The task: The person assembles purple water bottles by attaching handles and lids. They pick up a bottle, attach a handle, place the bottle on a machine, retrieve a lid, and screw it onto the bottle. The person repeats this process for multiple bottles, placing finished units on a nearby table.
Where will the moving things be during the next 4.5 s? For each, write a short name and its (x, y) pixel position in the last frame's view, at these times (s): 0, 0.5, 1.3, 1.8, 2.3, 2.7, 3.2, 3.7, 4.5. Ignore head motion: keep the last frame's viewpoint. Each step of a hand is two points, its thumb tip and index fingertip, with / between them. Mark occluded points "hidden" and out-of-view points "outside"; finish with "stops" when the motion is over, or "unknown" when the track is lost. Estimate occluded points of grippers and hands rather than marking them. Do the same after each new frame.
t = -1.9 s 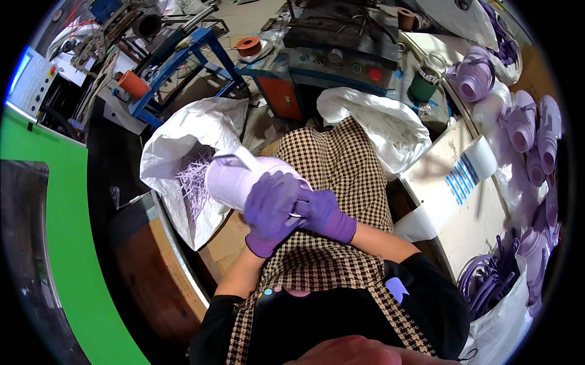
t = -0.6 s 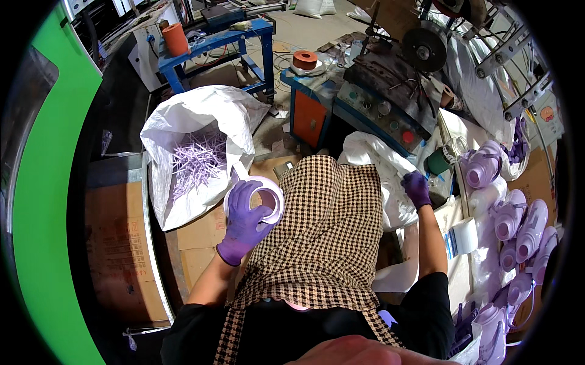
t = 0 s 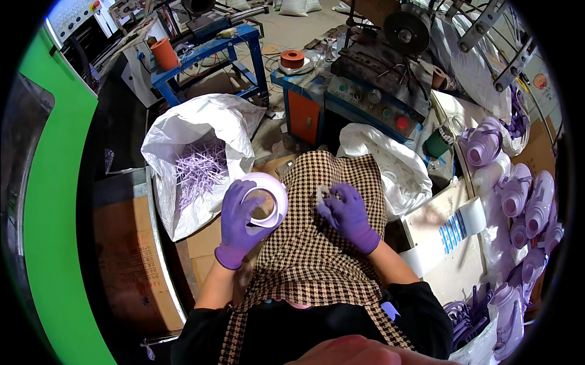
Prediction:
lilac flask with bear print: (261, 198) (265, 189) (278, 185) (333, 187) (334, 186) (332, 185) (278, 153) (388, 48) (405, 31)
translucent white ring: (323, 194) (287, 208) hidden hidden hidden hidden hidden hidden hidden
blue barcode sticker: hidden hidden hidden (442, 230) (411, 178) (368, 150) hidden hidden hidden
left hand: (276, 216)/(262, 198) (296, 216)/(276, 171) (306, 223)/(309, 197) (295, 264)/(309, 265) (297, 250)/(314, 258) (298, 260)/(319, 272) (239, 204)/(210, 183) (381, 70)/(355, 55) (403, 76)/(402, 37)
right hand: (321, 205)/(326, 200) (295, 223)/(287, 215) (310, 236)/(301, 223) (437, 233)/(445, 229) (415, 183)/(414, 182) (375, 143)/(374, 151) (417, 167)/(420, 165) (413, 173)/(414, 173) (410, 174)/(411, 172)

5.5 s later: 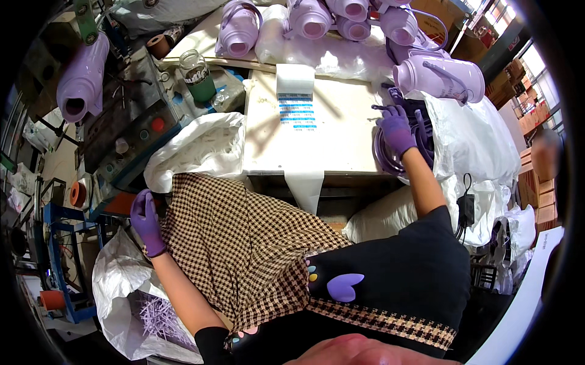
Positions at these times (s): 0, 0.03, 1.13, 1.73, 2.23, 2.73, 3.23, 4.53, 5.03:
lilac flask with bear print: (83, 78) (83, 78) (83, 78) (80, 77) (91, 219) (188, 247) (183, 251) (194, 241) (197, 238)
purple arched handle: hidden hidden (381, 57) (324, 82) (293, 52) (71, 124) (67, 156) (90, 141) (110, 117)
left hand: (149, 196)/(148, 190) (149, 196)/(149, 190) (198, 314)/(116, 331) (97, 71)/(86, 93) (57, 298)/(48, 279) (107, 222)/(111, 204) (103, 213)/(115, 191) (115, 218)/(115, 205) (115, 206)/(115, 194)
right hand: (384, 129)/(379, 126) (383, 128)/(379, 125) (374, 69)/(378, 51) (302, 128)/(296, 118) (289, 104)/(282, 92) (130, 139)/(119, 150) (115, 160)/(122, 179) (160, 115)/(132, 148) (142, 142)/(129, 167)

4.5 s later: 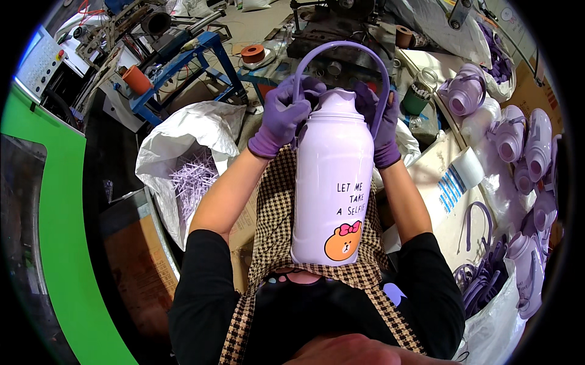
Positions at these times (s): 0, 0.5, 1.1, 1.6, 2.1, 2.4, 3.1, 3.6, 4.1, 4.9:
lilac flask with bear print: (333, 182) (344, 185) (506, 148) (506, 89) (481, 97) stops
purple arched handle: (342, 44) (376, 53) (514, 160) (507, 90) hidden hidden hidden hidden hidden hidden
white sack of purple scraps: (186, 167) (186, 167) (186, 167) (186, 167) (186, 167) (186, 167) (186, 167) (186, 167) (182, 134) (194, 155)
left hand: (311, 105)/(319, 98) (326, 100)/(333, 95) (312, 159)/(319, 162) (339, 183)/(338, 179) (343, 184)/(341, 179) (348, 185)/(340, 183) (297, 157)/(298, 153) (215, 195)/(206, 197) (205, 169)/(194, 168) (213, 213)/(206, 213)
right hand: (395, 91)/(353, 82) (372, 91)/(343, 90) (502, 222)/(498, 206) (479, 94)/(491, 103) (467, 114)/(459, 106) (379, 158)/(372, 163) (378, 155)/(374, 166) (376, 157)/(373, 168) (374, 159)/(371, 173) (361, 159)/(349, 160)

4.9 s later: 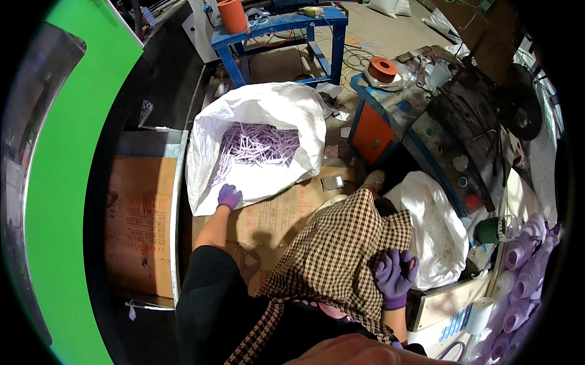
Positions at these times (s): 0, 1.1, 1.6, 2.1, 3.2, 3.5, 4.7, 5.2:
lilac flask with rabbit print: hidden (156, 215) (156, 213) (147, 206) (336, 241) (332, 243) (282, 196) (306, 223)
lilac plastic sprue: hidden hidden hidden hidden (339, 253) (344, 265) hidden hidden
left hand: (241, 194)/(234, 189) (165, 250)/(171, 253) (160, 230)/(168, 232) (132, 220)/(132, 222) (347, 259)/(346, 242) (342, 277)/(358, 244) (295, 224)/(287, 203) (304, 246)/(310, 239)
right hand: (416, 260)/(407, 258) (431, 258)/(423, 249) (423, 252)/(414, 249) (419, 260)/(410, 257) (391, 264)/(389, 252) (352, 275)/(371, 257) (428, 234)/(432, 231) (444, 235)/(446, 238)

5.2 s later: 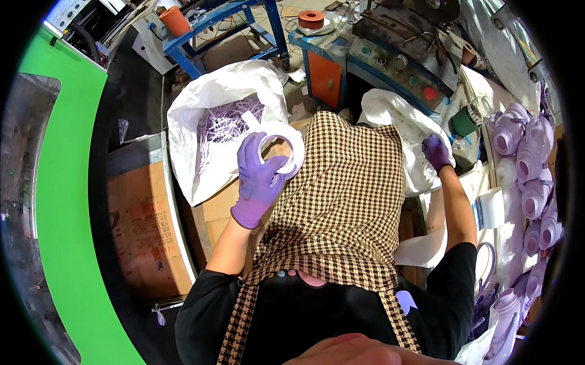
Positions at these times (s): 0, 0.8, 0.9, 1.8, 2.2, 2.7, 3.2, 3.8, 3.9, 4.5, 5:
lilac flask with rabbit print: (277, 149) (287, 150) (283, 149) (315, 132) (343, 147) (342, 149) (343, 149) (273, 94) (294, 57) outside outside
blue barcode sticker: hidden hidden hidden (472, 233) (465, 227) (421, 136) (384, 108) hidden hidden hidden hidden
left hand: (282, 169)/(284, 159) (306, 175)/(282, 131) (311, 177)/(290, 129) (298, 221)/(306, 206) (310, 230)/(324, 236) (306, 203)/(329, 227) (310, 211)/(331, 225) (216, 120)/(195, 107) (238, 109)/(211, 84) outside (424, 20)/outside
right hand: (424, 144)/(427, 145) (314, 192)/(308, 174) (312, 179)/(307, 171) (409, 217)/(417, 206) (456, 228)/(465, 227) (418, 141)/(417, 135) (377, 104)/(384, 107) (439, 164)/(440, 162) (435, 163)/(437, 160) (427, 165)/(427, 163) (426, 166)/(426, 164)

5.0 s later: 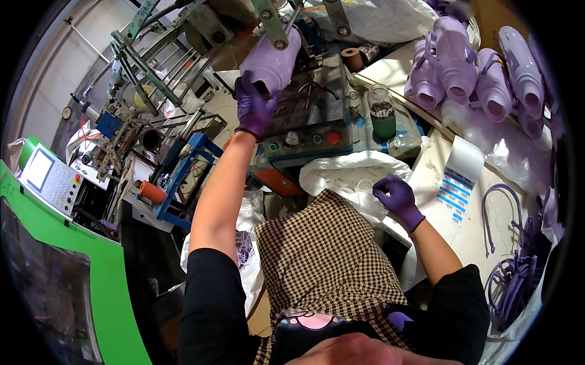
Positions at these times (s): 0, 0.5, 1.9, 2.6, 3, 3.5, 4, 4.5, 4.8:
lilac flask with rabbit print: (271, 62) (270, 67) (270, 67) (270, 67) (263, 82) (235, 221) (294, 244) (292, 251) (293, 254)
purple arched handle: (501, 187) (501, 187) (501, 187) (501, 187) (501, 187) (513, 194) (526, 163) (261, 111) (255, 299)
left hand: (279, 91)/(246, 71) (322, 197)/(320, 185) (338, 199)/(338, 192) (300, 122)/(279, 113) (261, 113)/(253, 112) (163, 195)/(171, 178) (265, 175)/(279, 168) (265, 191)/(268, 184) (272, 195)/(266, 193)
right hand: (377, 192)/(377, 190) (378, 192)/(378, 190) (380, 192)/(380, 190) (380, 192)/(381, 190) (382, 187)/(383, 184) (484, 190)/(493, 180) (515, 196)/(518, 186) (309, 149)/(296, 156) (283, 253)/(280, 246)

